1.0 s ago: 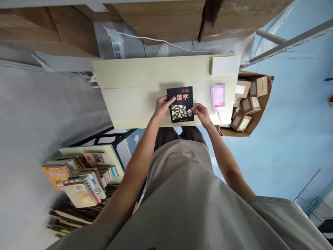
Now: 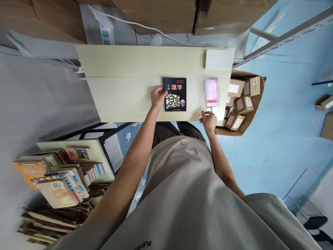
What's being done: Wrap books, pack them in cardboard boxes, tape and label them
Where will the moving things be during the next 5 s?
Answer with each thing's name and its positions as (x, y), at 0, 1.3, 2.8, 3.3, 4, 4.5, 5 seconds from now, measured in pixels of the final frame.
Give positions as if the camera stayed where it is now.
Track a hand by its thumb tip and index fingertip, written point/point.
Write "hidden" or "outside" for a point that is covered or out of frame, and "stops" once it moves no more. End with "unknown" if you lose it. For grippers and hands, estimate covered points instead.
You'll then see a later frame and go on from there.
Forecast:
black puzzle book: (175, 94) (176, 93) (168, 91) (155, 91) (156, 95) stops
translucent wrapping sheet: (194, 96) (181, 92) (174, 89) (161, 89) (159, 94) (153, 96) (153, 96)
left hand: (171, 88)/(166, 88) (170, 98)/(167, 100) (168, 106)/(167, 103) (164, 108)/(167, 113) (144, 103)/(146, 98) (139, 79)/(141, 68) unknown
right hand: (202, 111)/(201, 114) (181, 95)/(183, 94) (157, 63)/(165, 69) (155, 81)/(157, 77) (163, 97)/(166, 87) (157, 74)/(159, 63) outside

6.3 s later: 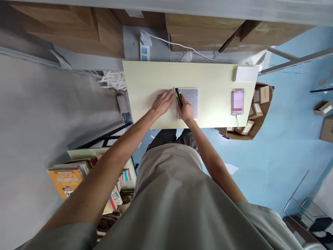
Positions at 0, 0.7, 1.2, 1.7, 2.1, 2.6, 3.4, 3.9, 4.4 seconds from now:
yellow and black utility knife: (179, 98) (177, 98) (178, 113) (181, 135) (196, 122) outside outside stops
left hand: (171, 104)/(175, 95) (173, 103)/(176, 92) (175, 104)/(176, 91) (178, 105)/(177, 91) (179, 113)/(177, 95) (237, 35)/outside (180, 110)/(178, 103) (185, 108)/(179, 101) (181, 103)/(174, 99)
right hand: (179, 105)/(180, 94) (176, 104)/(178, 93) (179, 121)/(179, 110) (184, 142)/(181, 132) (195, 131)/(197, 116) outside (198, 91)/(196, 86) (191, 103)/(193, 103) (185, 106)/(187, 103)

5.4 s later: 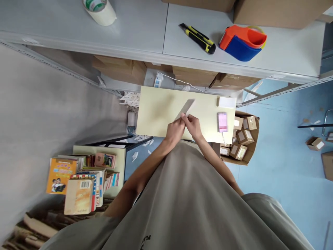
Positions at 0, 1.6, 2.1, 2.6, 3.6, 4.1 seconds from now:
black puzzle book: (185, 111) (185, 118) (168, 114) (154, 105) (151, 103) (151, 103)
translucent wrapping sheet: (185, 111) (185, 118) (168, 114) (154, 105) (151, 103) (151, 103)
left hand: (183, 123)/(186, 117) (181, 123)/(180, 116) (161, 119)/(161, 113) (150, 111)/(147, 103) (116, 159)/(112, 151) (86, 240)/(78, 231)
right hand: (182, 113)/(185, 122) (192, 120)/(187, 116) (174, 119)/(175, 117) unknown

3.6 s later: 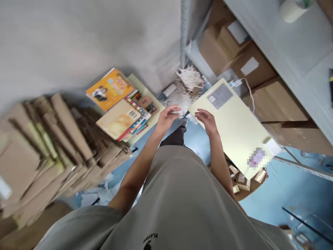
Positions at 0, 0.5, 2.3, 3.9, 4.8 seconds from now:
small brown cardboard box: hidden hidden (149, 144) (236, 129) (245, 126)
left hand: (179, 115)/(178, 106) (113, 160)/(111, 147) (93, 154)/(106, 141) (231, 115)/(226, 116) (243, 123)/(242, 107)
right hand: (195, 114)/(196, 111) (140, 148)/(143, 140) (183, 163)/(191, 153) unknown

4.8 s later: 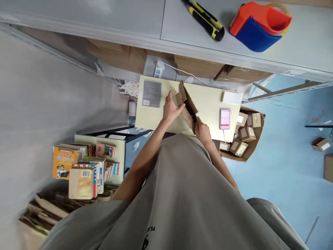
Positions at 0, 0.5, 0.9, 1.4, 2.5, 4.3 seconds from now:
small brown cardboard box: (187, 106) (188, 112) (186, 115) (186, 114) (188, 112) (190, 111)
left hand: (183, 104)/(172, 90) (173, 108)/(172, 94) (171, 118)/(172, 104) (180, 130)/(177, 112) (171, 111)/(175, 108) (219, 68)/(228, 61)
right hand: (194, 121)/(195, 117) (203, 114)/(201, 114) (198, 114)/(200, 113) (189, 127)/(194, 115) (203, 114)/(202, 111) (244, 44)/(258, 34)

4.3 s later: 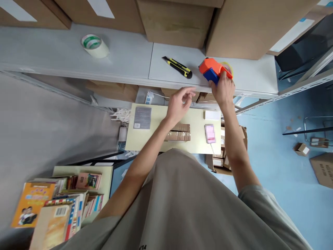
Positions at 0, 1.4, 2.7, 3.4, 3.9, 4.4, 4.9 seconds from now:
orange and blue tape dispenser: (215, 72) (160, 136) (159, 131) (166, 133) (187, 134) (189, 134) (193, 135)
left hand: (191, 95)/(196, 91) (154, 127)/(156, 130) (169, 132)/(168, 132) (174, 135)/(172, 130) (173, 137)/(170, 131) (170, 134)/(167, 132) (166, 130)/(164, 133)
right hand: (207, 79)/(215, 73) (158, 144)/(169, 139) (155, 133)/(172, 136) (163, 136)/(178, 136) (182, 136)/(195, 136) (182, 137)/(190, 134) (187, 139)/(196, 139)

